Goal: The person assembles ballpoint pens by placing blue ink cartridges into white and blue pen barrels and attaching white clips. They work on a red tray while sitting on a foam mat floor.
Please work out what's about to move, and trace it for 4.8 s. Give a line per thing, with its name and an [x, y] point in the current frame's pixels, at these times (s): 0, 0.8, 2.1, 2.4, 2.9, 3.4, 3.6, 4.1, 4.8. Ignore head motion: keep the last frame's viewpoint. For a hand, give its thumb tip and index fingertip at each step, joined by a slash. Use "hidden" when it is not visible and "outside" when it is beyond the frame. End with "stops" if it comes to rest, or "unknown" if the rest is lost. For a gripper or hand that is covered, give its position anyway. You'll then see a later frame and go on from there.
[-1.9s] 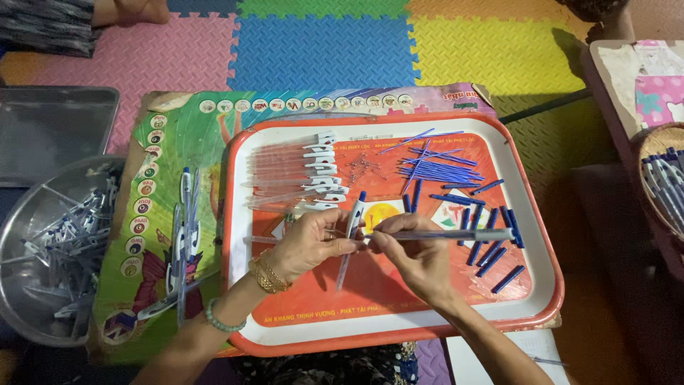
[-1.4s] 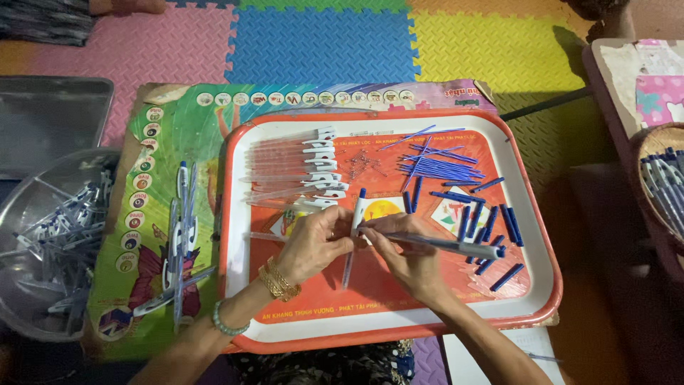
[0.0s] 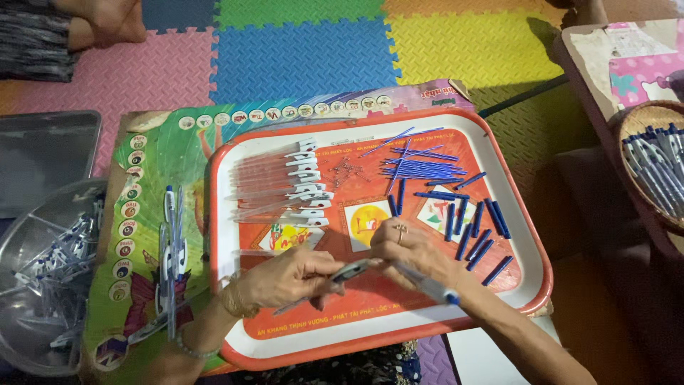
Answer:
white and blue ballpoint pen: [419, 280] [375, 315] [396, 187] [394, 195] [402, 177] [492, 123] [500, 127] [455, 157] [435, 185]
white and blue ballpoint pen: [326, 283] [322, 282] [346, 235] [334, 221] [287, 200] hidden hidden hidden hidden
white and blue ballpoint pen: [171, 227] [171, 227] [171, 227] [171, 227] [171, 227] [171, 227] [171, 227] [161, 224] [296, 236]
dark blue pen plunger: hidden [366, 278] [388, 234] [401, 230] [421, 223] stops
left hand: [341, 284]/[349, 278] [330, 289]/[339, 288] [350, 236]/[362, 234] [316, 223]/[332, 228] [278, 200]/[290, 204] [255, 240]/[252, 215] [176, 238]/[156, 219] [170, 240]/[163, 230] [305, 237]/[312, 217]
right hand: [375, 268]/[366, 260] [357, 281]/[369, 275] [385, 218]/[371, 219] [401, 219]/[397, 229] [417, 191]/[417, 185] [472, 146]/[455, 157] [495, 144]/[468, 172] [426, 193]/[425, 204] [438, 172]/[403, 163]

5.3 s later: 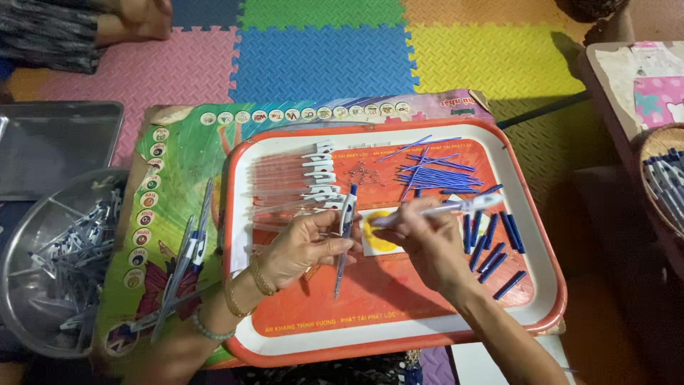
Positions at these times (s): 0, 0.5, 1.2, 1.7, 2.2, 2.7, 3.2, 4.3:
white and blue ballpoint pen: [441, 211] [431, 184] [445, 222] [427, 244] [422, 263] [412, 225] [520, 186] [460, 166]
white and blue ballpoint pen: [345, 240] [339, 240] [344, 245] [347, 246] [346, 247] [349, 257] [329, 267] [301, 167]
dark blue pen plunger: hidden hidden hidden hidden hidden [376, 221] [467, 210] hidden
left hand: [354, 243]/[360, 226] [346, 242]/[355, 225] [354, 248]/[360, 229] [357, 252]/[359, 230] [356, 254]/[357, 234] [360, 263]/[367, 245] [338, 272]/[348, 250] [319, 176]/[320, 184]
right hand: [403, 210]/[401, 210] [447, 183]/[419, 159] [387, 230]/[391, 224] [365, 242]/[377, 237] [362, 247]/[368, 250] [389, 217]/[374, 207] [492, 186]/[481, 209] [438, 187]/[435, 185]

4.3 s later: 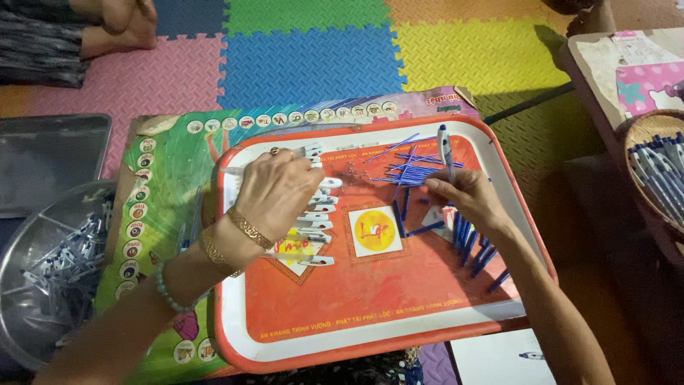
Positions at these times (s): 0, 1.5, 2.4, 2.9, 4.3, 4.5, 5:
white and blue ballpoint pen: [447, 163] [441, 160] [297, 218] [297, 252] [382, 244] stops
white and blue ballpoint pen: hidden hidden [198, 274] [298, 260] [295, 248] [293, 247] [290, 243]
left hand: [307, 179]/[308, 188] [222, 218]/[219, 199] [193, 265]/[200, 233] [301, 246]/[306, 226] [304, 254]/[305, 236] [302, 246]/[306, 231] [289, 233]/[305, 219]
right hand: [426, 185]/[423, 183] [429, 179]/[434, 184] [306, 238]/[311, 250] [301, 230]/[289, 213] [362, 250]/[375, 225] [361, 247]/[374, 245] [362, 259]/[368, 247]

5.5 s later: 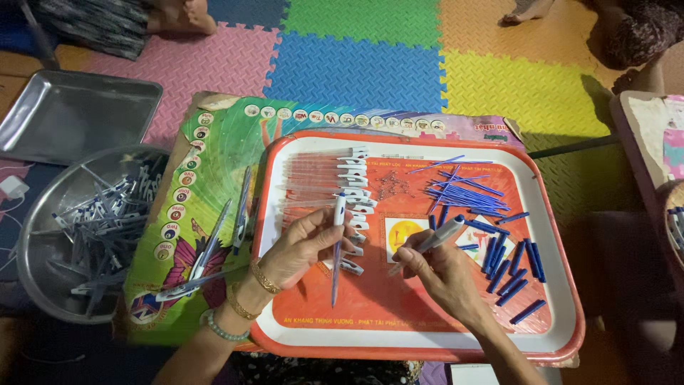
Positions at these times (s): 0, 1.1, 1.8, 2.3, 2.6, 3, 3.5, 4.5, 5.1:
white and blue ballpoint pen: [430, 243] [434, 257] [432, 276] [434, 276] [401, 314] [443, 200] [506, 165] [484, 187] [501, 183]
white and blue ballpoint pen: [338, 246] [348, 267] [354, 271] [359, 280] [356, 272] [359, 267] [353, 275] [344, 240] [327, 214]
thin blue ink cartridge: hidden hidden hidden hidden hidden hidden [409, 228] [413, 221] [431, 207]
left hand: [340, 232]/[350, 221] [353, 269]/[362, 241] [365, 272]/[369, 252] [371, 276]/[379, 262] [367, 255]/[372, 242] [372, 264]/[379, 246] [360, 279]/[371, 255] [349, 240]/[369, 224] [332, 221]/[345, 221]
right hand: [401, 250]/[400, 265] [395, 262]/[395, 253] [389, 270]/[388, 270] [393, 272]/[394, 271] [377, 274]/[372, 274] [416, 217]/[400, 218] [477, 180]/[465, 194] [452, 205]/[447, 210] [469, 197]/[460, 201]

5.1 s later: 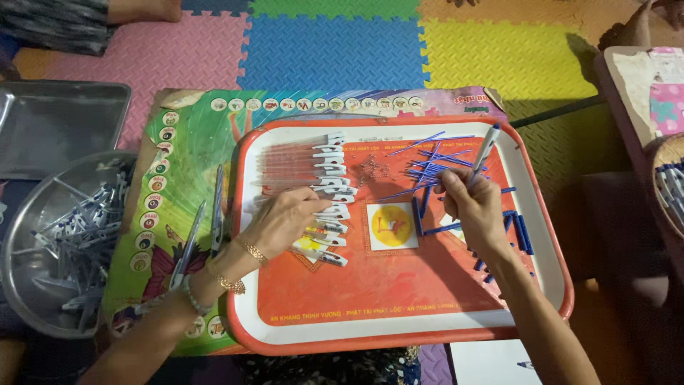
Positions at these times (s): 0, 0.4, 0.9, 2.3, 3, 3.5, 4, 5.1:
white and blue ballpoint pen: [480, 160] [511, 155] [521, 154] [493, 164] [425, 170] [418, 176] [471, 197] [436, 241]
white and blue ballpoint pen: [189, 246] [189, 246] hidden [189, 240] [161, 205] [351, 243] [355, 240] [356, 246]
left hand: [310, 216]/[324, 215] [317, 217]/[329, 207] [265, 229]/[271, 212] [215, 232]/[202, 207] [167, 206]/[149, 195] [320, 251]/[340, 231] [359, 251]/[366, 228] [369, 247]/[368, 229]
right hand: [449, 178]/[440, 183] [484, 159]/[470, 170] [493, 156]/[483, 161] [483, 181]/[495, 151] [417, 193]/[408, 180] [392, 202]/[383, 200] [456, 191]/[418, 194] [373, 235]/[379, 236]

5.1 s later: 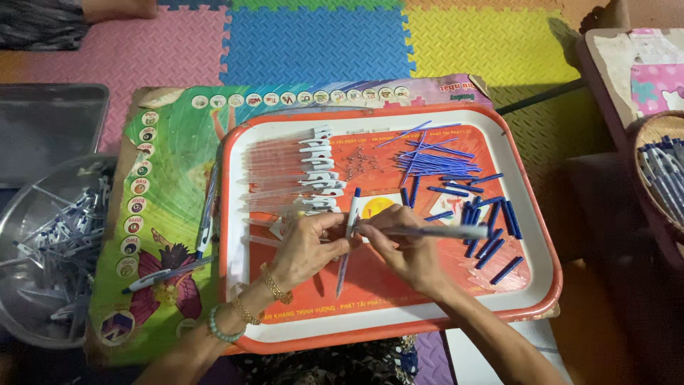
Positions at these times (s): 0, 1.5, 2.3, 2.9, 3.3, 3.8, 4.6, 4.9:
white and blue ballpoint pen: [427, 231] [489, 183] [410, 174] [431, 165] [480, 143] [483, 147] [404, 226] [453, 218]
white and blue ballpoint pen: [347, 241] [351, 182] [302, 228] hidden hidden hidden hidden hidden
white and blue ballpoint pen: [207, 211] [207, 211] [207, 211] [207, 211] [207, 211] [179, 196] [336, 210] [347, 222]
left hand: [362, 240]/[360, 222] [374, 178]/[369, 180] [317, 234]/[317, 220] [343, 181]/[346, 170] [210, 247]/[196, 218] [157, 211]/[156, 205] [336, 218]/[340, 200] [349, 230]/[357, 208]
right hand: [364, 229]/[370, 229] [477, 204]/[480, 203] [416, 187]/[420, 180] [447, 174]/[445, 161] [457, 157]/[448, 176] [444, 169]/[432, 184] [345, 247]/[361, 242] [376, 223]/[383, 213]

